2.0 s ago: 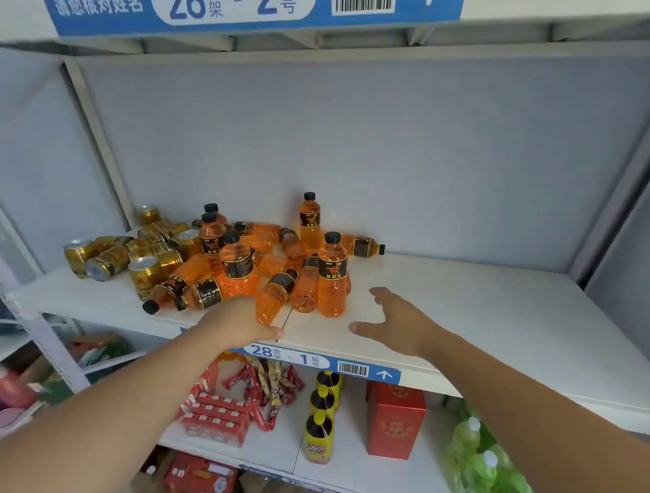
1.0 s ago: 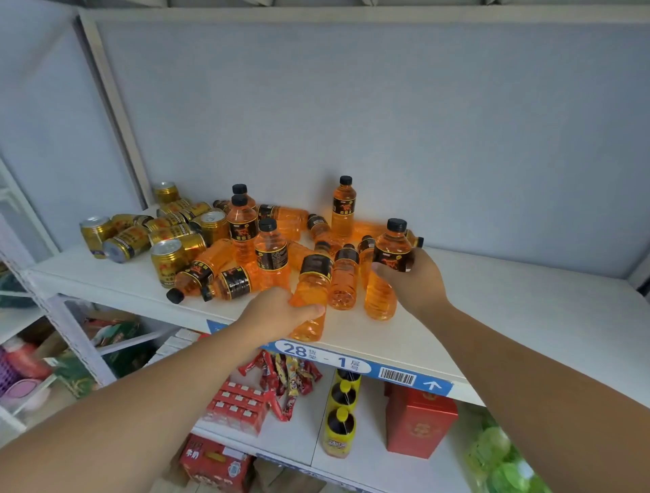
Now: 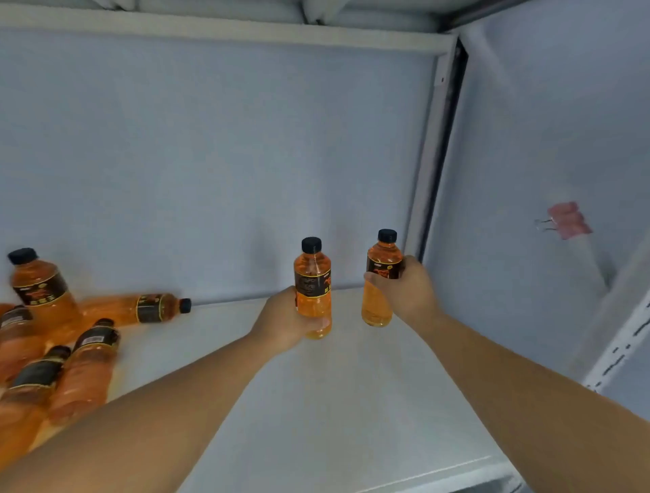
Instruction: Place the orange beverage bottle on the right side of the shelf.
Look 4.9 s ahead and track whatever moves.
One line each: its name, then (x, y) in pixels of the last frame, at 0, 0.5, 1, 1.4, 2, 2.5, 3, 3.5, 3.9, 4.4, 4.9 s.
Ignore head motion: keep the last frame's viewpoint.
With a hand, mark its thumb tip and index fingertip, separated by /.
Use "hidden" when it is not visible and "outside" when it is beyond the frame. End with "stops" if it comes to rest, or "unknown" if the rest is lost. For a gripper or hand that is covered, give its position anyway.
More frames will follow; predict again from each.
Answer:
orange beverage bottle: (313, 288) (338, 270) (341, 261) stops
orange beverage bottle: (381, 278) (385, 265) (380, 257) stops
orange beverage bottle: (28, 398) (28, 398) (28, 398) (28, 398) (28, 398) (28, 398) (27, 412) (23, 407) (70, 351) (225, 288) (252, 276)
orange beverage bottle: (86, 372) (86, 372) (86, 372) (86, 372) (86, 372) (86, 372) (100, 371) (109, 371) (155, 334) (286, 284) (295, 270)
left hand: (329, 323)/(319, 301) (350, 300)/(337, 281) (354, 290)/(338, 272) (349, 292)/(327, 277) (251, 336)/(239, 321) (28, 404)/(2, 401) (45, 413)/(20, 422) (31, 415)/outside (76, 379)/(56, 377) (238, 312)/(216, 298) (265, 300)/(247, 282)
right hand: (367, 272)/(387, 267) (373, 264)/(388, 256) (370, 256)/(384, 249) (370, 262)/(387, 252) (300, 310)/(322, 306) (102, 369)/(136, 386) (71, 344)/(123, 350) (71, 347)/(120, 347) (131, 323)/(163, 328) (267, 281)/(293, 271) (281, 272)/(304, 257)

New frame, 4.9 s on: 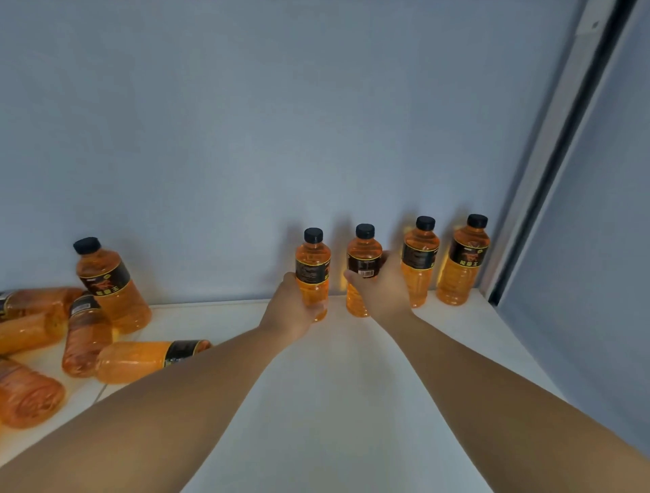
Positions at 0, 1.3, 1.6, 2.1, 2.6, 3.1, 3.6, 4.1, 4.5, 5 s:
orange beverage bottle: outside outside outside outside outside (222, 351) (423, 306) (434, 291) stops
orange beverage bottle: (154, 360) (154, 360) (154, 360) (146, 369) (156, 370) (344, 342) (491, 309) (487, 293) (485, 292) (480, 293)
left hand: (327, 302)/(307, 280) (256, 373)/(256, 352) (128, 427)/(127, 409) outside outside (250, 393)/(234, 371) (443, 342)/(413, 319) (448, 328)/(423, 301) (444, 327)/(419, 299) (428, 344)/(395, 315)
right hand: (347, 272)/(373, 256) (289, 335)/(318, 321) (173, 386)/(220, 339) (163, 395)/(189, 370) (148, 374)/(191, 349) (328, 313)/(348, 303) (472, 284)/(484, 279) (473, 277)/(486, 258) (470, 281)/(488, 257) (481, 324)/(512, 309)

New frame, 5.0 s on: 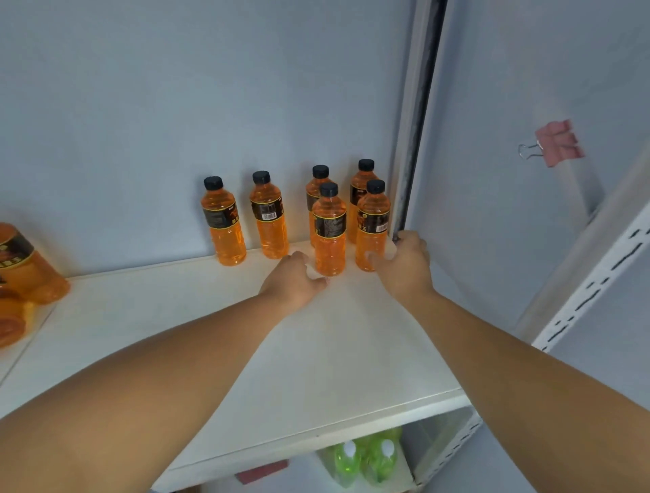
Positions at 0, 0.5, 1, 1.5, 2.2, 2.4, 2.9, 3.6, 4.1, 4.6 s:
orange beverage bottle: outside outside outside outside outside outside (143, 291) (224, 247) stops
orange beverage bottle: outside outside outside outside outside outside (207, 259) (270, 238) (268, 237) (264, 238)
left hand: (329, 275)/(305, 257) (76, 411)/(70, 394) outside outside outside outside (155, 273)/(142, 251) (237, 231)/(227, 212) (232, 235)/(223, 215) (120, 347)/(113, 322)
right hand: (367, 252)/(395, 238) (151, 357)/(185, 336) outside outside outside outside (199, 290)/(222, 250) (258, 269)/(284, 230) (255, 271)/(292, 236) (183, 327)/(218, 303)

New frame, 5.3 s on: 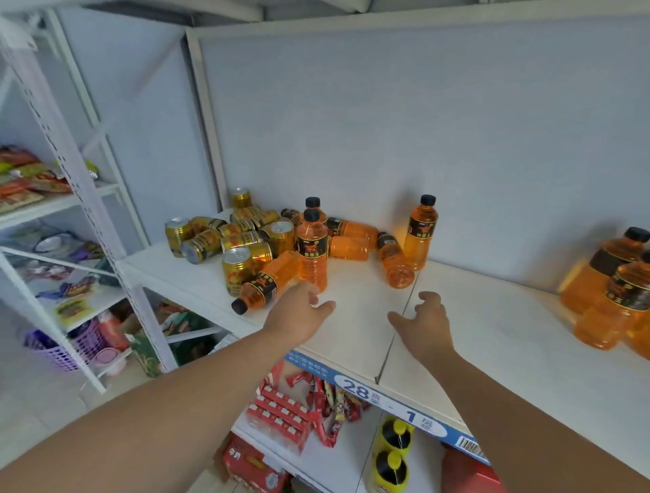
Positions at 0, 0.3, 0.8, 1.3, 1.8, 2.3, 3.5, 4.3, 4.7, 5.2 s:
orange beverage bottle: (312, 251) (314, 249) (314, 249) (356, 274) (506, 324) outside outside stops
orange beverage bottle: (393, 260) (393, 260) (387, 263) (418, 259) (640, 329) outside outside outside stops
orange beverage bottle: (316, 210) (316, 210) (316, 210) (316, 210) (316, 210) (316, 210) (316, 210) (316, 210) (316, 210) (314, 233)
left hand: (334, 299)/(318, 289) (327, 252)/(297, 233) (330, 239)/(316, 234) (379, 267)/(360, 252) (553, 326)/(515, 298) outside outside (471, 371)/(446, 353) (342, 320)/(324, 308) (331, 263)/(319, 254)
right hand: (390, 313)/(421, 296) (381, 272)/(416, 265) (378, 254)/(392, 268) (393, 291)/(401, 282) (578, 351)/(628, 335) outside outside (570, 392)/(584, 383) (431, 331)/(440, 323) (409, 244)/(436, 234)

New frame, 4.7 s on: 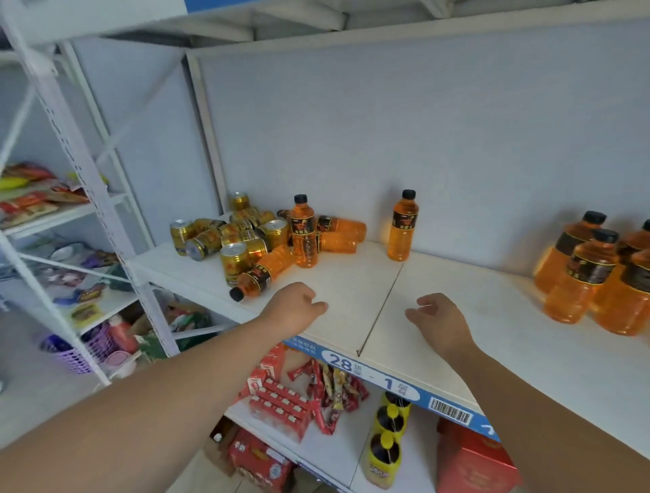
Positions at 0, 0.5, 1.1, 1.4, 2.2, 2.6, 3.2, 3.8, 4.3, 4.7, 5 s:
orange beverage bottle: (303, 232) (304, 230) (311, 232) (339, 228) (561, 289) (599, 307) (590, 299) (598, 299) stops
orange beverage bottle: (402, 226) (402, 226) (403, 224) (420, 231) outside outside outside stops
left hand: (327, 301)/(312, 293) (320, 255)/(309, 247) (325, 247)/(310, 235) (352, 247)/(344, 241) (578, 327)/(561, 299) (616, 342)/(579, 312) (599, 345)/(560, 313) (453, 345)/(436, 326) (264, 346)/(254, 340) (259, 293)/(233, 280) (266, 283)/(243, 268)
right hand: (408, 309)/(417, 303) (391, 235)/(417, 226) (391, 222)/(407, 218) (406, 227)/(424, 225) (644, 298)/outside (649, 308)/outside (630, 334)/outside (503, 338)/(514, 339) (307, 329)/(319, 323) (309, 276)/(321, 268) (320, 247)/(333, 230)

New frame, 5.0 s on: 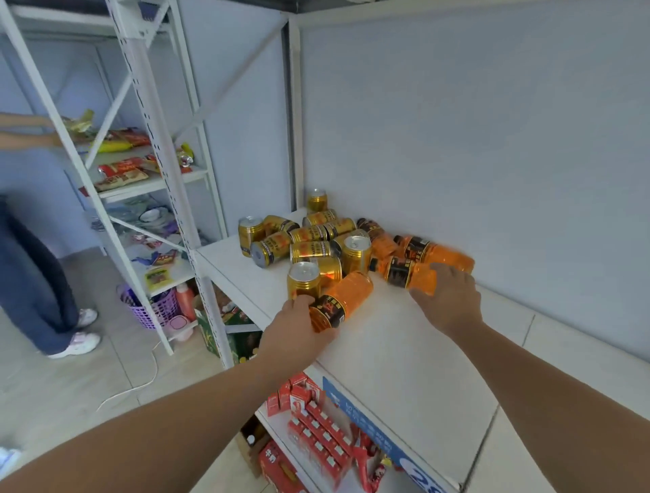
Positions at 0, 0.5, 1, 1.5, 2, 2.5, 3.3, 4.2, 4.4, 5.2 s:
orange beverage bottle: (340, 301) (343, 298) (387, 314) outside hidden hidden hidden hidden hidden hidden
orange beverage bottle: (410, 275) (404, 284) (491, 314) outside hidden hidden hidden hidden hidden hidden
left hand: (336, 325)/(310, 297) (339, 312)/(322, 279) (397, 303)/(388, 279) outside unknown
right hand: (413, 287)/(433, 266) (403, 294)/(427, 279) (462, 315)/(485, 315) outside unknown

